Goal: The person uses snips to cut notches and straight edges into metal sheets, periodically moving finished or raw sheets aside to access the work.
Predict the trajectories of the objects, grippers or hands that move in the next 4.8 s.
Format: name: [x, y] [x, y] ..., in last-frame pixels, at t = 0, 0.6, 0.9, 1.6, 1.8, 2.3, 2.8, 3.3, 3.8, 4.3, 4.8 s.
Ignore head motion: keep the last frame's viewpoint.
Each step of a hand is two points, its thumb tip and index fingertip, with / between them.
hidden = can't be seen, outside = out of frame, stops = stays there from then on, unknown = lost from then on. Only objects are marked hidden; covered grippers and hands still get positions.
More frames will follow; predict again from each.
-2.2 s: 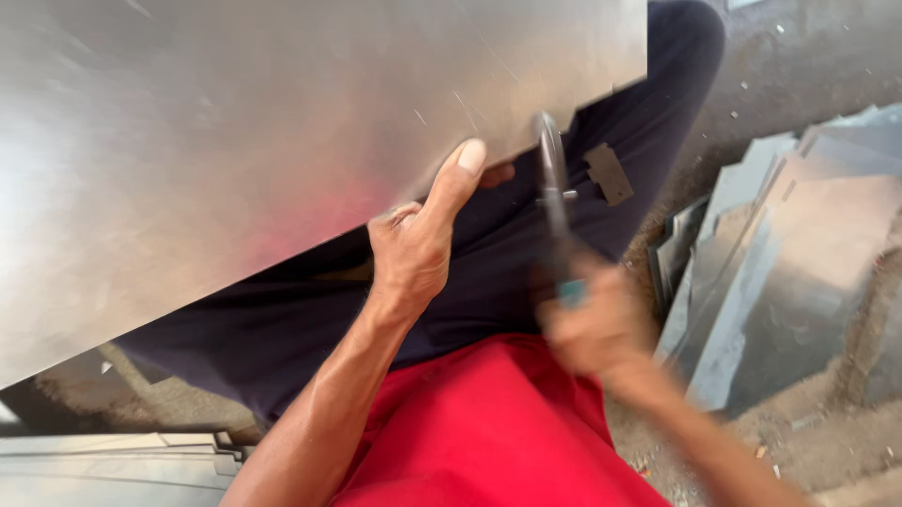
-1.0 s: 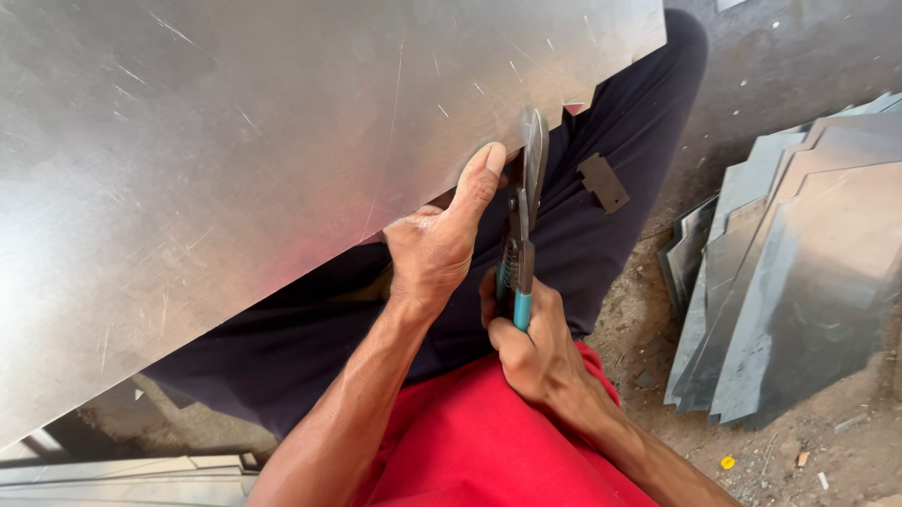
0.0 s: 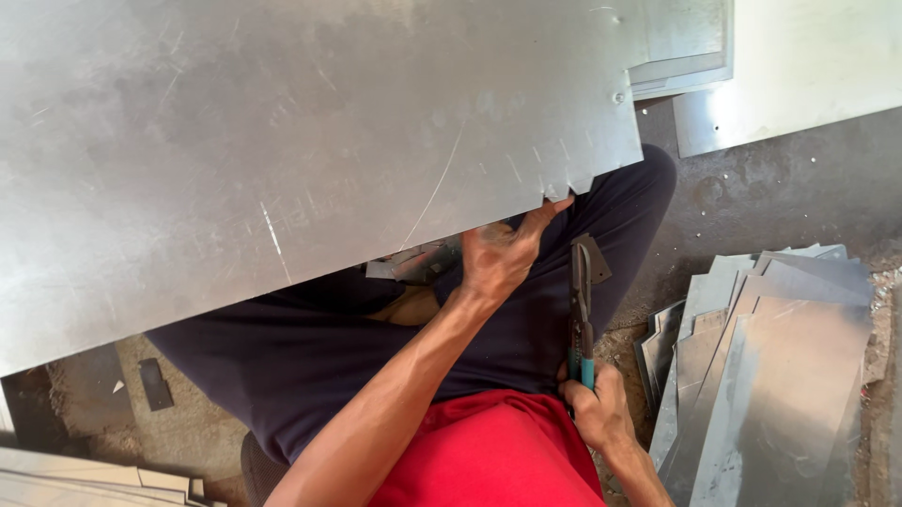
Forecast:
large metal sheet: [303, 134] [272, 129] [309, 160] [288, 209] [296, 205] [270, 213] [255, 173] [248, 203] [158, 271] [117, 331] [141, 302]
teal-handled tin snips: [582, 317] [576, 315] [575, 313] [529, 288] [553, 285] [481, 284] [547, 301] [506, 282] [423, 342] [335, 362] [370, 324]
left hand: [565, 206]/[558, 195] [540, 237]/[529, 206] [248, 290]/[256, 297] [394, 262]/[416, 249] [398, 261]/[411, 247] [456, 230]/[466, 226] [496, 204]/[498, 221] [178, 376]/[201, 314] [204, 325]/[211, 306] [182, 374]/[201, 354] [211, 357]/[229, 337]
right hand: [571, 387]/[562, 384] [567, 381]/[560, 376] [583, 379]/[573, 379] [577, 341]/[570, 325] [599, 343]/[595, 330] [454, 372]/[450, 362] [549, 364]/[545, 358] [503, 348]/[491, 342] [467, 380]/[450, 374] [407, 394]/[388, 373] [441, 355]/[442, 344]

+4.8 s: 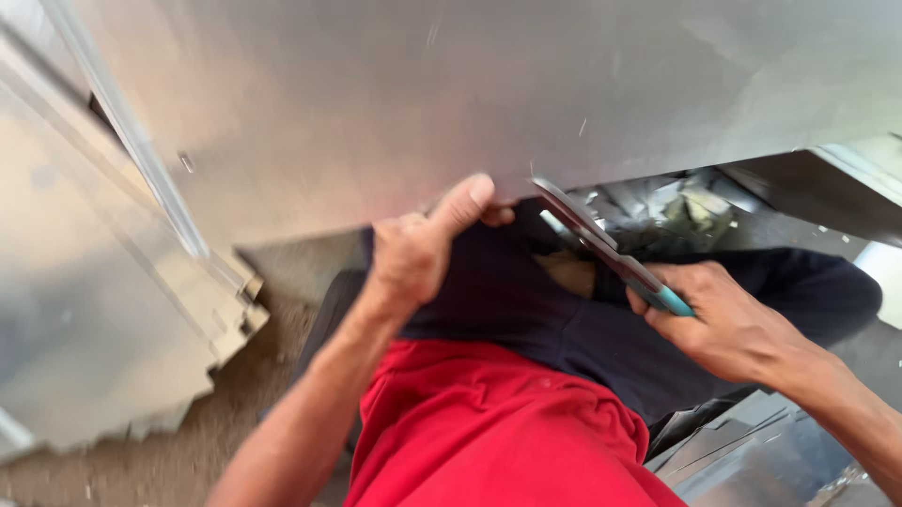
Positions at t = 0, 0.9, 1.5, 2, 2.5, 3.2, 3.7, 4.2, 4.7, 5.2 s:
large metal sheet: [458, 85] [587, 77] [545, 41] [559, 24] [573, 15] [738, 34] [750, 51] [740, 50] [736, 28] [798, 107]
teal-handled tin snips: [615, 253] [747, 272] [640, 387] [640, 387] [640, 387] [640, 387] [640, 387] [640, 387] [640, 387] [629, 424]
small dark notched metal gauge: [766, 319] [766, 319] [766, 319] [752, 325] [726, 265] hidden hidden hidden hidden hidden
left hand: [490, 190]/[500, 180] [731, 185]/[712, 186] [688, 184]/[665, 179] [690, 208]/[679, 173] [396, 188]/[366, 178] [702, 266]/[679, 287] [715, 280]/[685, 302] [712, 273]/[688, 298] [684, 254]/[663, 267] [797, 282]/[775, 285]
right hand: [650, 321]/[642, 311] [751, 337]/[762, 328] [705, 387]/[709, 377] [743, 323]/[770, 310] [744, 288]/[752, 266] [864, 318]/[846, 307] [853, 339]/[840, 314] [829, 319]/[828, 312] [728, 381]/[732, 364] [642, 446]/[647, 427]

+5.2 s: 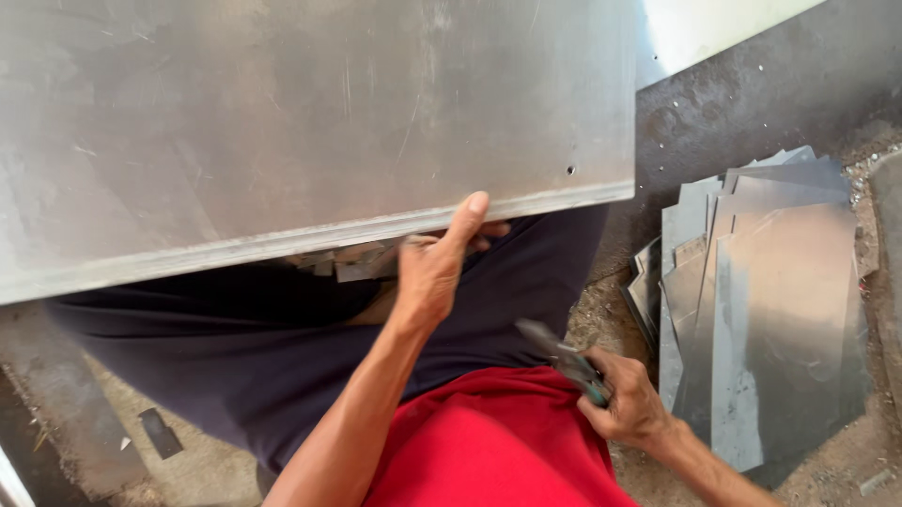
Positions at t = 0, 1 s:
large metal sheet: [317, 113] [384, 144]
teal-handled tin snips: [572, 366] [570, 286]
left hand: [482, 203]/[489, 208] [535, 208]/[542, 211]
right hand: [580, 387]/[576, 363] [566, 361]/[551, 356]

